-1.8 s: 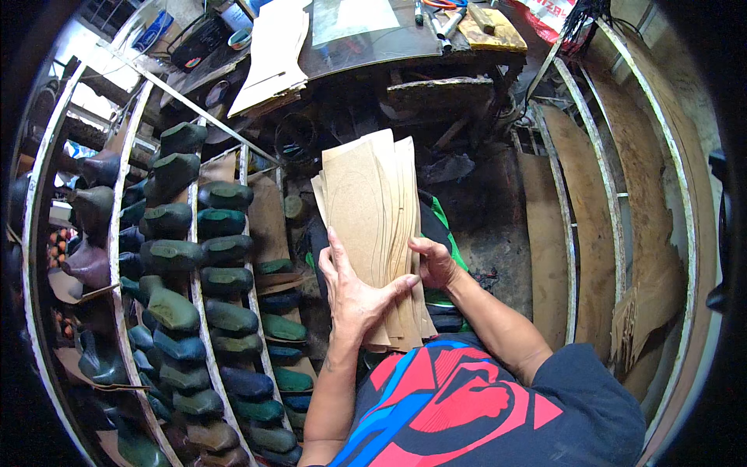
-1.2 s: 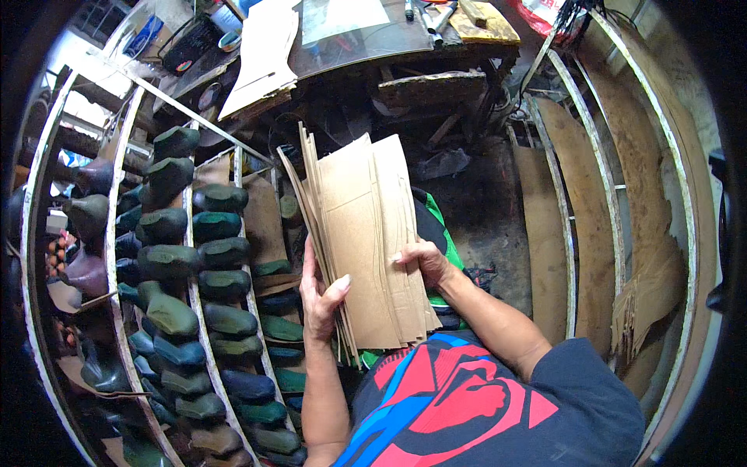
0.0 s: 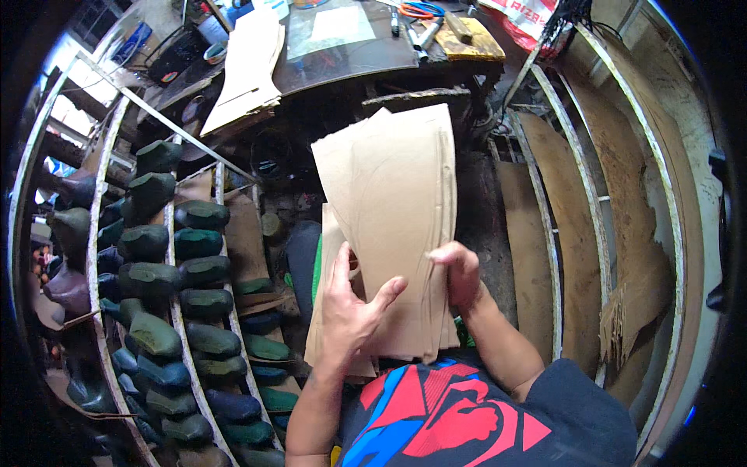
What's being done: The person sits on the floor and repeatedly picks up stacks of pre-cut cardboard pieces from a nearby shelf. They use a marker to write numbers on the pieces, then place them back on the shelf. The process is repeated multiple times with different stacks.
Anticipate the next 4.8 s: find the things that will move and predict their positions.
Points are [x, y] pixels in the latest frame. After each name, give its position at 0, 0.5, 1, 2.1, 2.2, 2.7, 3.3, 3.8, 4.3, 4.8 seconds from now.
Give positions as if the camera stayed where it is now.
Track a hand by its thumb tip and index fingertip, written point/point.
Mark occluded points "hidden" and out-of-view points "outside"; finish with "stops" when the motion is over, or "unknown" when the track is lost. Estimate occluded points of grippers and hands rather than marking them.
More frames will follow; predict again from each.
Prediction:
stack of cardboard pieces: [391, 233] [411, 231] [407, 220] [442, 221] [456, 211] [423, 227] [417, 229] [440, 226] [433, 224] [415, 228]
worn cardboard template piece: hidden hidden hidden hidden hidden hidden [411, 241] [329, 247] [338, 249] [331, 236]
left hand: [379, 271]/[348, 246] [311, 268]/[311, 254] [382, 265]/[363, 242] [325, 294]/[323, 282] [323, 297]/[312, 281] [371, 273]/[353, 249] [375, 278]/[363, 257] [321, 285]/[307, 267] [327, 282]/[314, 263] [341, 276]/[316, 255]
right hand: [442, 257]/[412, 254] [441, 257]/[419, 253] [425, 261]/[407, 241] [451, 252]/[437, 245] [473, 240]/[458, 235] [438, 262]/[423, 234] [438, 261]/[418, 240] [445, 247]/[427, 234] [443, 248]/[433, 235] [444, 247]/[414, 239]

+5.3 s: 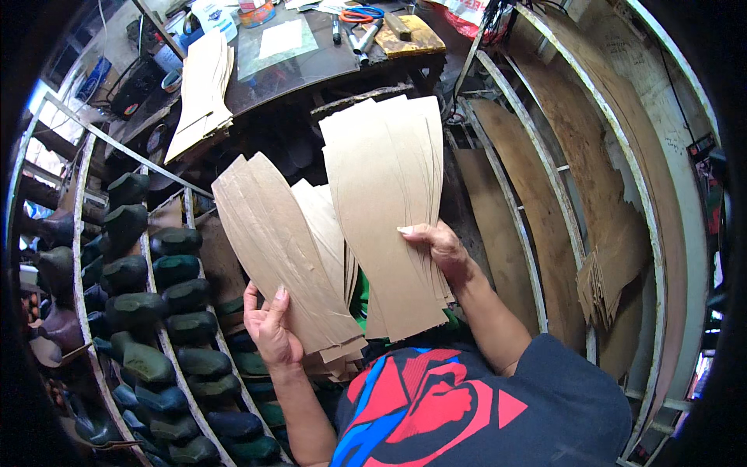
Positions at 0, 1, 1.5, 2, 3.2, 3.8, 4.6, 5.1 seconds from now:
stack of cardboard pieces: [388, 216] [371, 225] [364, 227] [362, 236] [346, 233] [350, 247] [317, 292] [322, 297]
worn cardboard template piece: [280, 257] [305, 250] [311, 239] [275, 248] [260, 286] [267, 266] [348, 195] [358, 172]
left hand: [283, 290]/[261, 273] [297, 285]/[274, 263] [306, 278]/[281, 259] [278, 286]/[257, 266] [263, 298]/[241, 282] [252, 290]/[240, 279] [285, 230]/[261, 224] [315, 241]/[292, 232]
right hand: [407, 230]/[391, 226] [387, 242]/[378, 225] [366, 272]/[357, 239] [386, 255]/[361, 243] [376, 242]/[367, 235] [361, 252]/[351, 242] [371, 261]/[363, 239] [389, 244]/[374, 207]

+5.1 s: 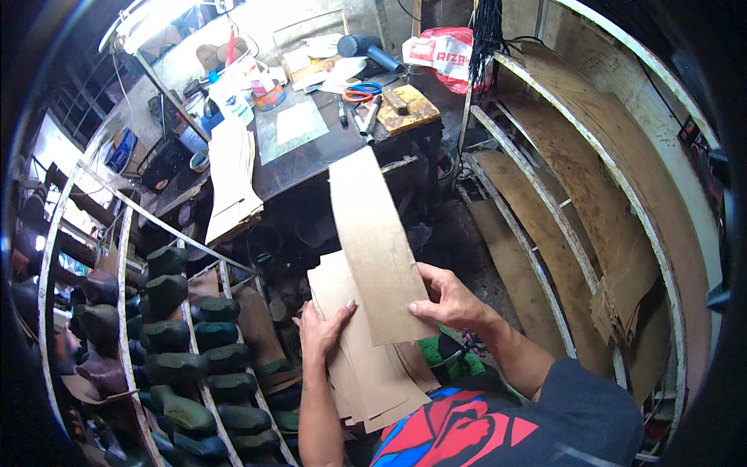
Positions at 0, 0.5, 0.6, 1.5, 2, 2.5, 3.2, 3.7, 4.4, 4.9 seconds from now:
stack of cardboard pieces: [356, 356] [340, 339] [323, 342] [295, 339] [216, 175] [216, 171] [226, 168] stops
worn cardboard template piece: [377, 245] [309, 157] stops
stack of cardboard pieces: [627, 286] [627, 286] [627, 286] [627, 286] [627, 286] [627, 286] [627, 286] [618, 274] [607, 274] [522, 299]
left hand: [346, 307]/[324, 300] [306, 326]/[295, 318] [283, 333]/[270, 328] [345, 367]/[303, 339] [203, 162]/[206, 161] [208, 163]/[205, 163] [301, 237]/[290, 219] [465, 306]/[460, 291] [572, 294]/[563, 289] [459, 339]/[455, 318]
right hand: [409, 306]/[393, 275] [358, 245]/[366, 209] [363, 308]/[369, 273] [359, 382]/[344, 313] [426, 309]/[421, 285] [449, 321]/[445, 306] [615, 264]/[636, 263] [602, 266]/[629, 253] [594, 268]/[620, 276] [516, 317]/[526, 319]

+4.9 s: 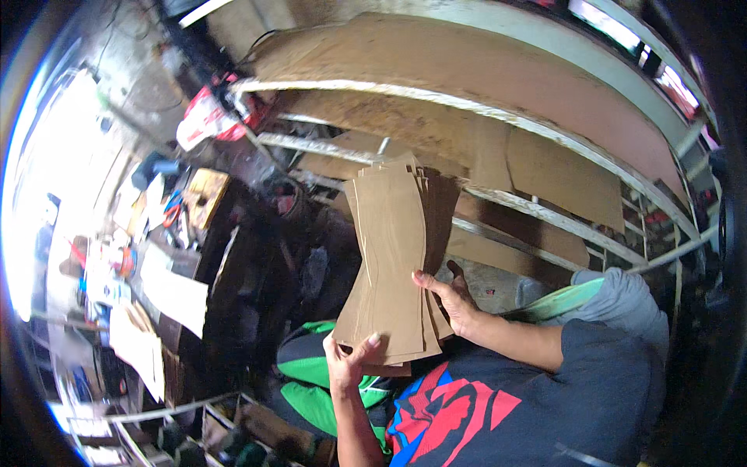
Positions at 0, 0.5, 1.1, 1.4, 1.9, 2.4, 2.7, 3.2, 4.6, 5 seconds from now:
stack of cardboard pieces: [393, 269] [307, 366] [303, 394] [305, 388] [314, 391] [315, 388] [293, 388] stops
single cardboard piece: [490, 154] [490, 154] [490, 154] [490, 154] [490, 154] [490, 154] [335, 205] [285, 430] [298, 419] [296, 414]
left hand: [375, 338]/[363, 321] [360, 423]/[346, 412] [323, 432]/[309, 430] [255, 387]/[249, 389] [258, 409]/[259, 400] [256, 414]/[253, 402] [254, 428]/[249, 427] [308, 431]/[294, 425] [317, 422]/[307, 419] [316, 420]/[309, 418]
right hand: [411, 279]/[435, 262] [333, 372]/[324, 315] [331, 391]/[297, 353] [338, 385]/[319, 350] [338, 399]/[310, 358] [466, 204]/[475, 153] [393, 239]/[367, 226] [363, 451]/[318, 443] [174, 223]/[170, 218] [189, 216]/[184, 214]

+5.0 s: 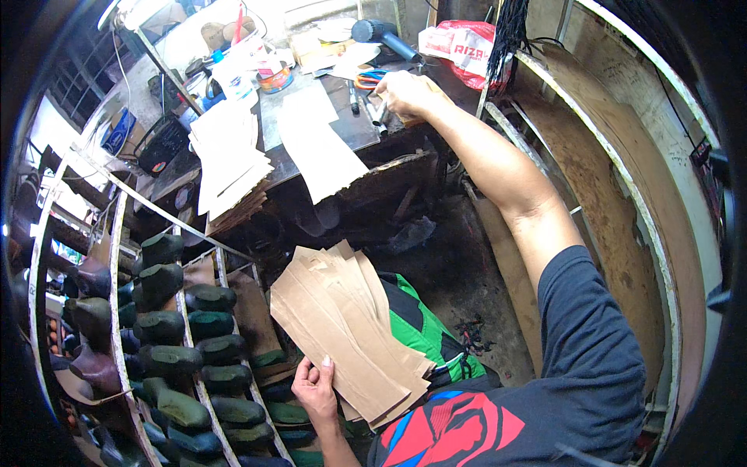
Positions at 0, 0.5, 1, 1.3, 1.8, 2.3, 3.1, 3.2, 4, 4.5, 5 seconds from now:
worn cardboard template piece: [317, 149] [317, 149] [317, 149] [317, 149] [317, 149] [318, 144] [340, 326] [342, 321] [363, 309] [366, 300] [358, 314]
single cardboard piece: [329, 344] [330, 345] [331, 347] [306, 354] [307, 352] [321, 341] [309, 355] [303, 352] [263, 397] [321, 350] [322, 353]
grey marker pen: [382, 113] [375, 101] [378, 101] [379, 118] [364, 92] [367, 157] [398, 326] [404, 324] [420, 321] [426, 320] [427, 304]
left hand: [328, 360]/[319, 350] [328, 360]/[321, 351] [328, 360]/[320, 350] [296, 367]/[296, 359] [298, 363]/[298, 353] [312, 351]/[310, 342] [326, 356]/[328, 355] [321, 360]/[321, 353] [268, 381]/[297, 346] [319, 352]/[317, 341] [333, 351]/[332, 350]
right hand: [385, 100]/[380, 93] [386, 102]/[372, 96] [381, 109]/[378, 103] [372, 123]/[381, 116] [399, 68]/[399, 78] [350, 154]/[361, 157] [383, 342]/[390, 323] [387, 345]/[394, 336] [396, 326]/[398, 322] [396, 325]/[398, 320] [400, 307]/[398, 302]

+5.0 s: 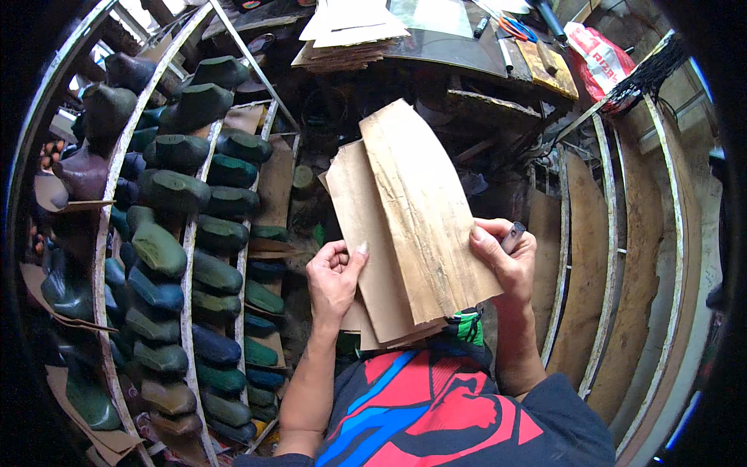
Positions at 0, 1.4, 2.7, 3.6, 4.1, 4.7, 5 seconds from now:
worn cardboard template piece: [423, 216] [430, 208] [368, 163] hidden hidden hidden hidden
stack of cardboard pieces: [379, 309] [379, 309] [392, 261] [389, 228] stops
single cardboard piece: [364, 239] [285, 253] hidden hidden hidden hidden hidden
grey marker pen: [512, 237] [486, 262] [466, 252] [429, 274] [423, 304] [432, 216] [437, 244]
left hand: [362, 246]/[359, 245] [272, 251]/[330, 223] [328, 186]/[320, 166] [393, 283]/[390, 262] [290, 242]/[319, 253] [359, 247]/[342, 233] [379, 244]/[355, 227]
right hand: [472, 229]/[468, 224] [451, 253]/[456, 249] [434, 256]/[432, 230] [433, 261]/[413, 272] [421, 299]/[409, 286] [413, 234]/[419, 208] [427, 248]/[421, 219]

